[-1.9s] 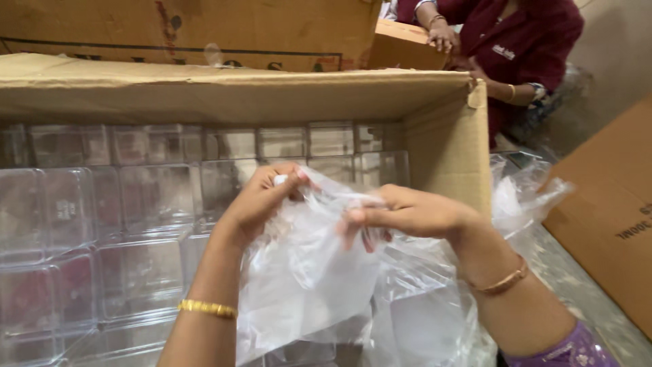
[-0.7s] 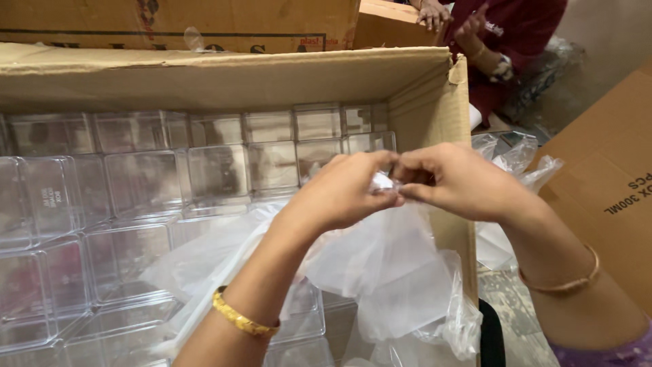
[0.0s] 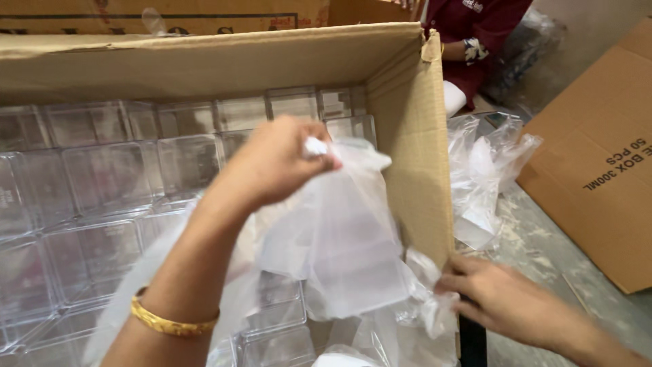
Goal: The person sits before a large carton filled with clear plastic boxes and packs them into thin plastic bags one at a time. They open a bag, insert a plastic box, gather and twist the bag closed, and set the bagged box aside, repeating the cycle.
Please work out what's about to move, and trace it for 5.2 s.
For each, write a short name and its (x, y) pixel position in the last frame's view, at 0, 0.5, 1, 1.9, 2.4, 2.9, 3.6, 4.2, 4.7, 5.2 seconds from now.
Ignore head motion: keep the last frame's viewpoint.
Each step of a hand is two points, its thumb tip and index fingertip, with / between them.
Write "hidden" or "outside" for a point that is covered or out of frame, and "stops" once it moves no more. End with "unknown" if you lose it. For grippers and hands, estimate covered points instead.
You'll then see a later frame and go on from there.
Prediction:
bundle of thin white plastic bags: (178, 270) (183, 255) (203, 255) (323, 189) (432, 264) (373, 239) (378, 203) (369, 232) (123, 301) (120, 319)
bunch of bagged clear boxes: (336, 234) (320, 215) (322, 211) (442, 235) (651, 226) (570, 230) (479, 194) (495, 204) stops
clear box in thin bag: (407, 331) (403, 318) (396, 310) (438, 327) outside (598, 253) (484, 219) (502, 219) (502, 219) hidden
left hand: (339, 164)/(325, 155) (320, 126)/(306, 113) (314, 124)/(307, 112) (461, 79)/(471, 43) (533, 137)/(533, 104) (468, 204)/(487, 190) (481, 189)/(486, 178) (466, 219)/(483, 201) (125, 275)/(126, 254) (179, 355)/(175, 312)
right hand: (445, 303)/(432, 277) (387, 276)/(379, 265) (392, 273)/(386, 263) (459, 105)/(451, 88) outside (609, 195)/(604, 193) (501, 174)/(501, 170) (499, 104)/(501, 88) (304, 196)/(307, 171) (330, 263)/(334, 229)

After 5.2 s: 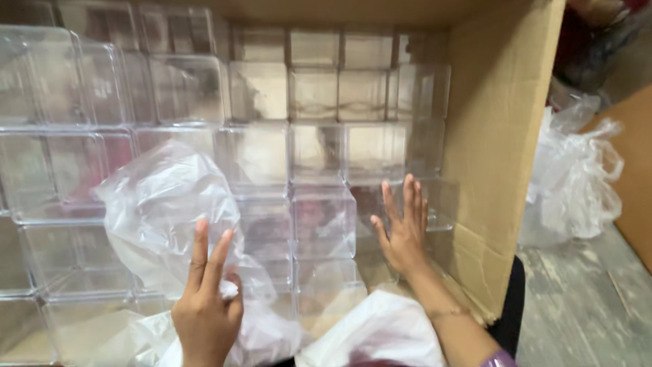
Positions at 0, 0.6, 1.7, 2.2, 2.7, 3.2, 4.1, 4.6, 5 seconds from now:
bundle of thin white plastic bags: (178, 229) (170, 260) (56, 334) (239, 314) outside (266, 301) (235, 348) (182, 350) (190, 313)
thin translucent bag: hidden hidden hidden hidden hidden (286, 281) (251, 319) (241, 299) (302, 250)
left hand: (227, 275)/(228, 233) (212, 271)/(219, 232) outside/(130, 340) (176, 313)/(193, 285) (229, 297)/(246, 282) (250, 211)/(241, 177) (166, 265)/(184, 278) (196, 253)/(212, 212) (262, 181)/(268, 186)
right hand: (374, 219)/(385, 184) (373, 214)/(382, 184) (372, 223)/(377, 193) (373, 212)/(366, 203) (358, 224)/(340, 218) (309, 251)/(311, 250) (369, 258)/(342, 271) (292, 236)/(274, 208) (360, 170)/(345, 162)

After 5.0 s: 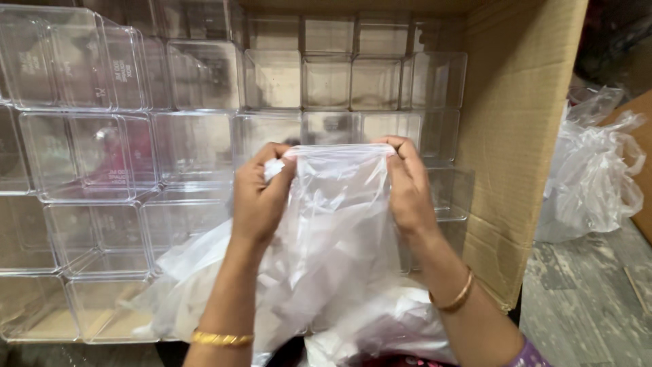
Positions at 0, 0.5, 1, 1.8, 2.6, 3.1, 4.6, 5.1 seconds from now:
bundle of thin white plastic bags: (224, 285) (247, 284) (299, 258) (323, 250) (324, 258) (310, 238) (299, 250) (246, 286)
thin translucent bag: (341, 219) (366, 227) (436, 215) (446, 235) (446, 235) (446, 235) hidden hidden
thin translucent bag: hidden hidden hidden (378, 199) (424, 189) (389, 148) (459, 234) (459, 234)
left hand: (292, 158)/(297, 164) (297, 177)/(295, 168) (370, 128)/(363, 123) (353, 152)/(350, 153) (356, 139)/(353, 152) (373, 110)/(372, 92) (345, 192)/(344, 177) (332, 297)/(328, 250)
right hand: (389, 149)/(375, 141) (374, 154)/(374, 157) (438, 172)/(416, 183) (395, 168)/(389, 167) (494, 155)/(478, 165) (425, 128)/(412, 116) (412, 175)/(406, 162) (437, 125)/(428, 104)

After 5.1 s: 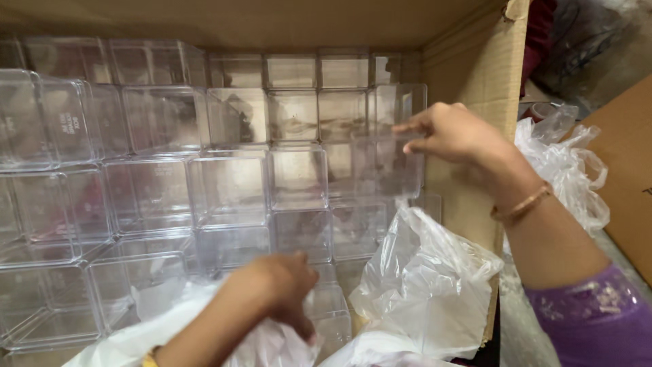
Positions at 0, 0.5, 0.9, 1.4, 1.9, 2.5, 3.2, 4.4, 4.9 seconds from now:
bundle of thin white plastic bags: (214, 336) (181, 326) (216, 311) (228, 171) (244, 199) (238, 202) (239, 205) (237, 198) (276, 203)
clear square plastic box: (326, 316) (321, 314) (329, 267) (321, 133) (322, 128) (298, 121) stops
left hand: (307, 342)/(304, 287) (297, 363)/(302, 270) (291, 298)/(291, 251) (287, 129)/(286, 94) (291, 133)/(282, 102) (293, 121)/(273, 78) (271, 112)/(259, 77) (268, 118)/(257, 95) (307, 100)/(314, 100)
right hand: (406, 152)/(397, 131) (370, 176)/(366, 138) (368, 175)/(368, 136) (357, 175)/(380, 138) (322, 190)/(354, 107) (351, 147)/(353, 102) (342, 149)/(339, 118) (344, 143)/(349, 125) (324, 144)/(322, 138)

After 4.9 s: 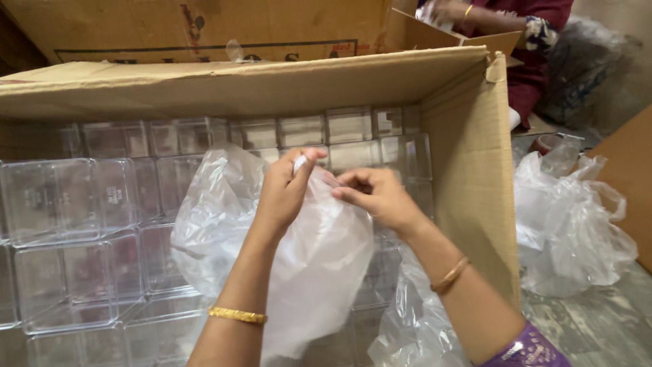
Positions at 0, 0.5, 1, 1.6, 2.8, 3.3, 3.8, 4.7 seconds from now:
bundle of thin white plastic bags: (290, 255) (305, 266) (298, 282) (276, 290) (261, 278) (79, 309) (219, 316) (227, 323)
thin translucent bag: (331, 229) (338, 234) (367, 256) (370, 260) (383, 300) (392, 342) (361, 347) (361, 347)
left hand: (316, 155)/(323, 155) (325, 186)/(321, 195) (325, 211)/(320, 222) (336, 199)/(339, 188) (270, 195)/(273, 173) (159, 208)/(166, 189) (258, 218)/(275, 214) (267, 217)/(272, 234)
right hand: (335, 194)/(333, 188) (360, 196)/(353, 194) (447, 196)/(442, 209) (413, 192)/(406, 186) (364, 262)/(351, 269) (365, 318)/(387, 308) (338, 240)/(327, 232) (321, 216)/(314, 217)

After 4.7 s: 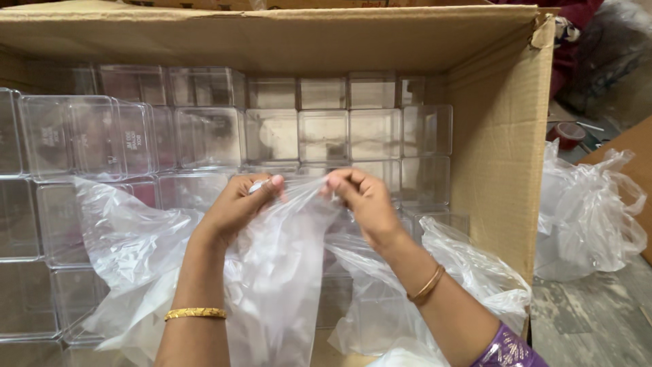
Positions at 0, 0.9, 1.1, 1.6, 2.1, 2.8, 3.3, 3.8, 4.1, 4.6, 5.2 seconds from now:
bundle of thin white plastic bags: (234, 280) (201, 290) (194, 287) (279, 286) (277, 291) (299, 286) (302, 287) (303, 283) (304, 278) (303, 269) (328, 251)
thin translucent bag: (479, 275) (479, 275) (479, 275) (479, 275) (479, 275) (479, 275) (479, 275) (488, 339) (620, 315) outside (593, 318)
thin translucent bag: (290, 240) (294, 260) (314, 261) (388, 225) (343, 236) (401, 306) (419, 323) (421, 321) (532, 248) (618, 293) (530, 283)
left hand: (278, 179)/(282, 197) (235, 186)/(239, 167) (256, 182)/(260, 164) (315, 163)/(327, 164) (323, 170)/(318, 165) (334, 183)/(338, 173) (327, 172)/(337, 175) (328, 175)/(335, 176) (326, 173)/(335, 173) (330, 173)/(337, 176) (345, 216)/(347, 213)
right hand: (334, 183)/(326, 184) (313, 182)/(294, 160) (335, 184)/(320, 170) (377, 152)/(376, 143) (361, 182)/(335, 198) (401, 322)/(387, 305) (403, 280)/(398, 232) (432, 301)/(429, 299) (594, 266)/(566, 258) outside/(644, 252) (571, 264)/(573, 257)

